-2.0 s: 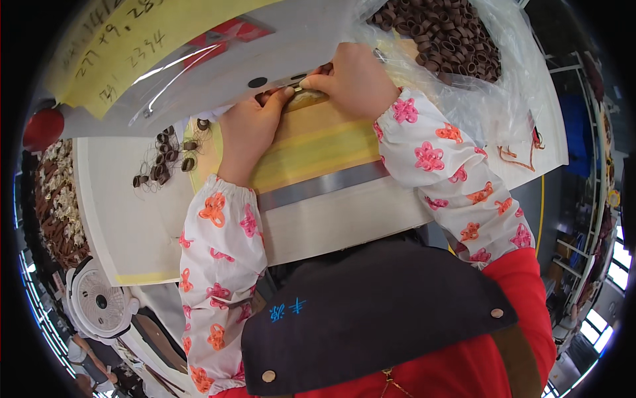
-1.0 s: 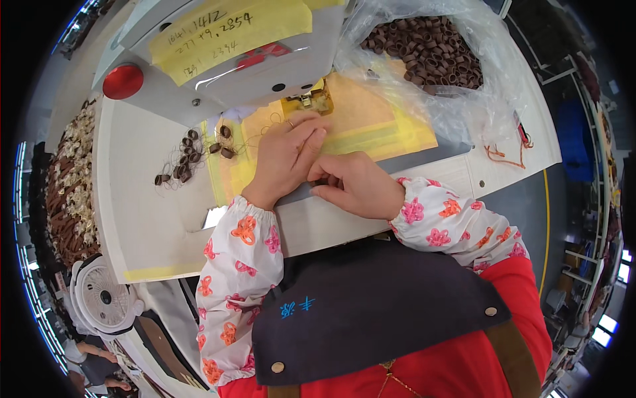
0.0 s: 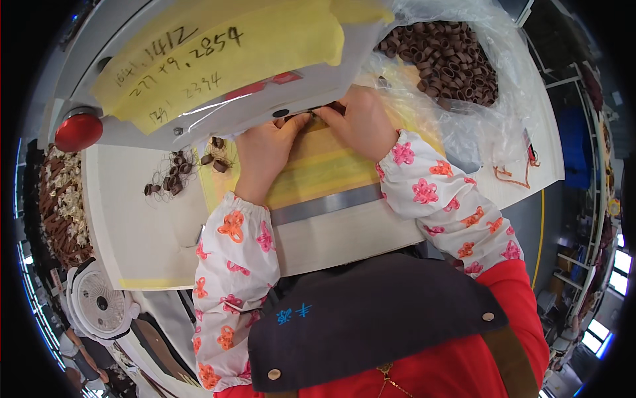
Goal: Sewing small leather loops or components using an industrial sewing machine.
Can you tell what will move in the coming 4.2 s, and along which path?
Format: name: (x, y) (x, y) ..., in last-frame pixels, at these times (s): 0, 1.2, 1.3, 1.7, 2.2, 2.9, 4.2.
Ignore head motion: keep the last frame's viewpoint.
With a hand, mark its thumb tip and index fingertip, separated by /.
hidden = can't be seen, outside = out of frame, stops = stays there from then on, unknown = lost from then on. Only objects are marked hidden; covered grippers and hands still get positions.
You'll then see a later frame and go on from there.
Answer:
left hand: (305, 117)/(292, 124) (305, 113)/(291, 118) (303, 112)/(289, 119) (303, 112)/(282, 133) (308, 123)/(294, 135) (296, 134)/(286, 115) (318, 153)/(316, 133)
right hand: (321, 110)/(326, 107) (322, 108)/(328, 104) (321, 108)/(327, 104) (318, 109)/(325, 105) (323, 109)/(328, 102) (417, 61)/(420, 52) (321, 143)/(316, 125)

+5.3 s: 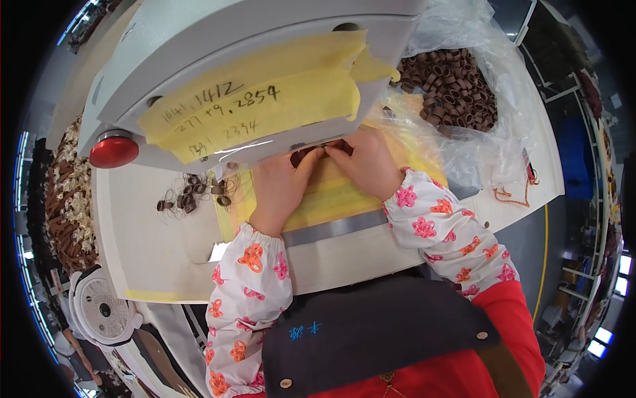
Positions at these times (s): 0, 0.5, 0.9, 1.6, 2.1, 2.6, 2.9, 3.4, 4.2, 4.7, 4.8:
brown leather loop: hidden hidden hidden hidden hidden hidden (333, 196) (313, 155) hidden hidden hidden
left hand: (316, 152)/(305, 144) (312, 144)/(304, 134) (314, 145)/(301, 136) (310, 144)/(303, 138) (313, 141)/(300, 142) (324, 190)/(330, 182) (325, 169)/(324, 164) (312, 163)/(310, 149) (314, 143)/(299, 150) (308, 147)/(298, 142) (309, 147)/(299, 140)
right hand: (332, 148)/(335, 143) (332, 140)/(336, 138) (334, 135)/(336, 134) (330, 133)/(334, 132) (330, 137)/(338, 133) (326, 161)/(333, 158) (329, 203)/(332, 193) (321, 152)/(332, 151) (334, 136)/(338, 134) stops

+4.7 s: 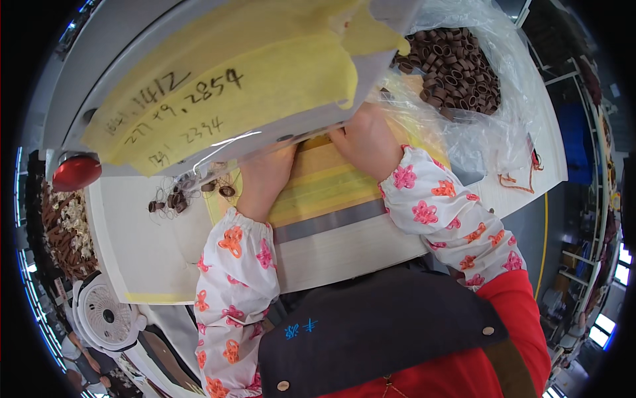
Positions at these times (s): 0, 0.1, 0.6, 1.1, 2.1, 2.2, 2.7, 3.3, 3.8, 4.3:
brown leather loop: hidden hidden hidden (310, 130) (246, 172) (246, 174) (249, 176) (220, 160) (220, 160) hidden
brown leather loop: hidden hidden hidden hidden hidden hidden hidden (331, 132) (340, 134) (343, 142)
left hand: (302, 134)/(291, 129) (303, 134)/(291, 127) (304, 137)/(289, 130) (303, 128)/(291, 129) (240, 183)/(235, 188) (241, 189)/(236, 189) (239, 193)/(242, 188) (306, 149)/(293, 124) (300, 137)/(291, 139) (324, 156)/(322, 135)
right hand: (327, 122)/(331, 120) (328, 122)/(332, 120) (324, 123)/(328, 122) (323, 123)/(327, 121) (427, 67)/(431, 61) (410, 67)/(415, 58) (402, 68)/(406, 58) (333, 139)/(327, 127) (331, 139)/(324, 133) (344, 150)/(326, 124)

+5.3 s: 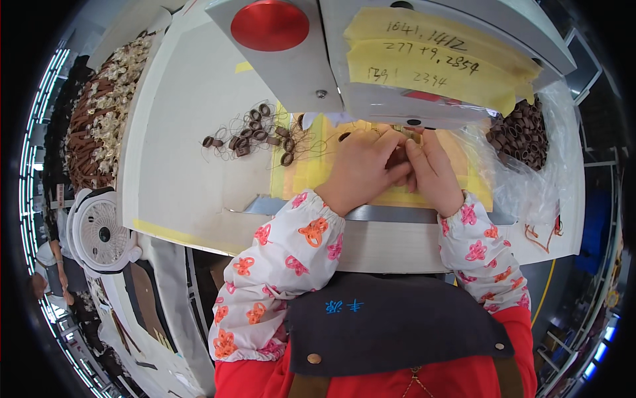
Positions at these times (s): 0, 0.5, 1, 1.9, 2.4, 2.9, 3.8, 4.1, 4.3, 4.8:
brown leather loop: (401, 151) (393, 149) (393, 144) (391, 135) (398, 125) (396, 126) (394, 125) (390, 125) (394, 123) hidden
left hand: (405, 162)/(403, 144) (395, 155)/(394, 140) (394, 151)/(386, 143) (392, 142)/(384, 131) (392, 130)/(376, 118) (391, 128)/(377, 118) (388, 127)/(376, 122) (385, 125)/(376, 124) (390, 124)/(378, 123) (386, 171)/(393, 167)
right hand: (409, 142)/(403, 136) (406, 152)/(399, 141) (399, 155)/(404, 145) (400, 145)/(405, 139) (408, 131)/(411, 131) (406, 127)/(410, 127) (402, 127)/(408, 125) (402, 128)/(408, 127) (404, 127)/(409, 126) (394, 147)/(396, 145)

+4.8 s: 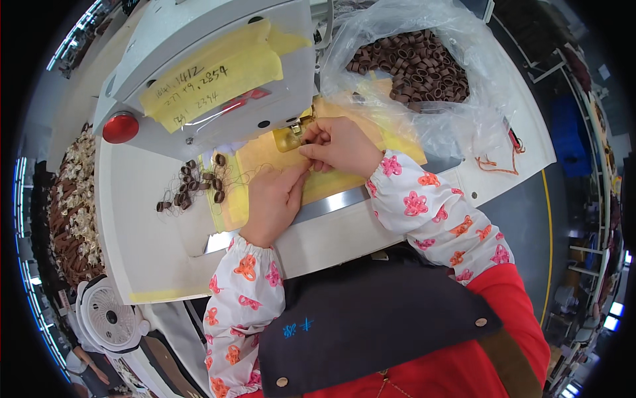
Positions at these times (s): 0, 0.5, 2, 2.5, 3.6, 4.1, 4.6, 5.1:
brown leather loop: hidden (314, 168) (300, 134) (296, 134) (259, 164) (214, 171) stops
left hand: (305, 174)/(309, 168) (297, 152)/(297, 145) (293, 134)/(280, 141) (292, 133)/(279, 145) (250, 171)/(243, 186) (268, 158)/(262, 143) (288, 141)/(276, 147) (286, 140)/(278, 139)
right hand: (304, 150)/(307, 147) (315, 173)/(317, 164) (307, 129)/(311, 126) (305, 130)/(310, 125) (331, 108)/(338, 100) (384, 69)/(387, 60) (313, 137)/(313, 127) (315, 146)/(306, 127)

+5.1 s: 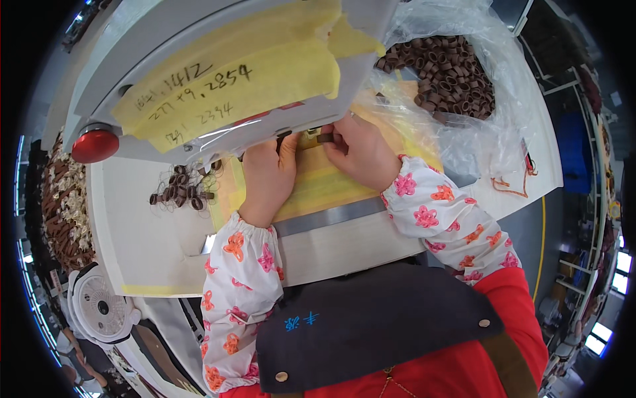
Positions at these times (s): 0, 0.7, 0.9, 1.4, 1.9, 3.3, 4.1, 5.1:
brown leather loop: (325, 138) (305, 152) (308, 145) (313, 130) (313, 126) (310, 125) hidden hidden
left hand: (299, 135)/(290, 132) (317, 156)/(307, 154) (318, 154)/(307, 152) (308, 137)/(295, 131) (304, 128)/(292, 122) (302, 128)/(288, 138) (313, 175)/(318, 163) (306, 141)/(299, 137)
right hand: (331, 145)/(323, 124) (321, 163)/(312, 147) (320, 159)/(319, 145) (324, 132)/(326, 128) (325, 123)/(327, 121) (319, 123)/(326, 116) (318, 149)/(321, 144) (315, 134)/(322, 129)

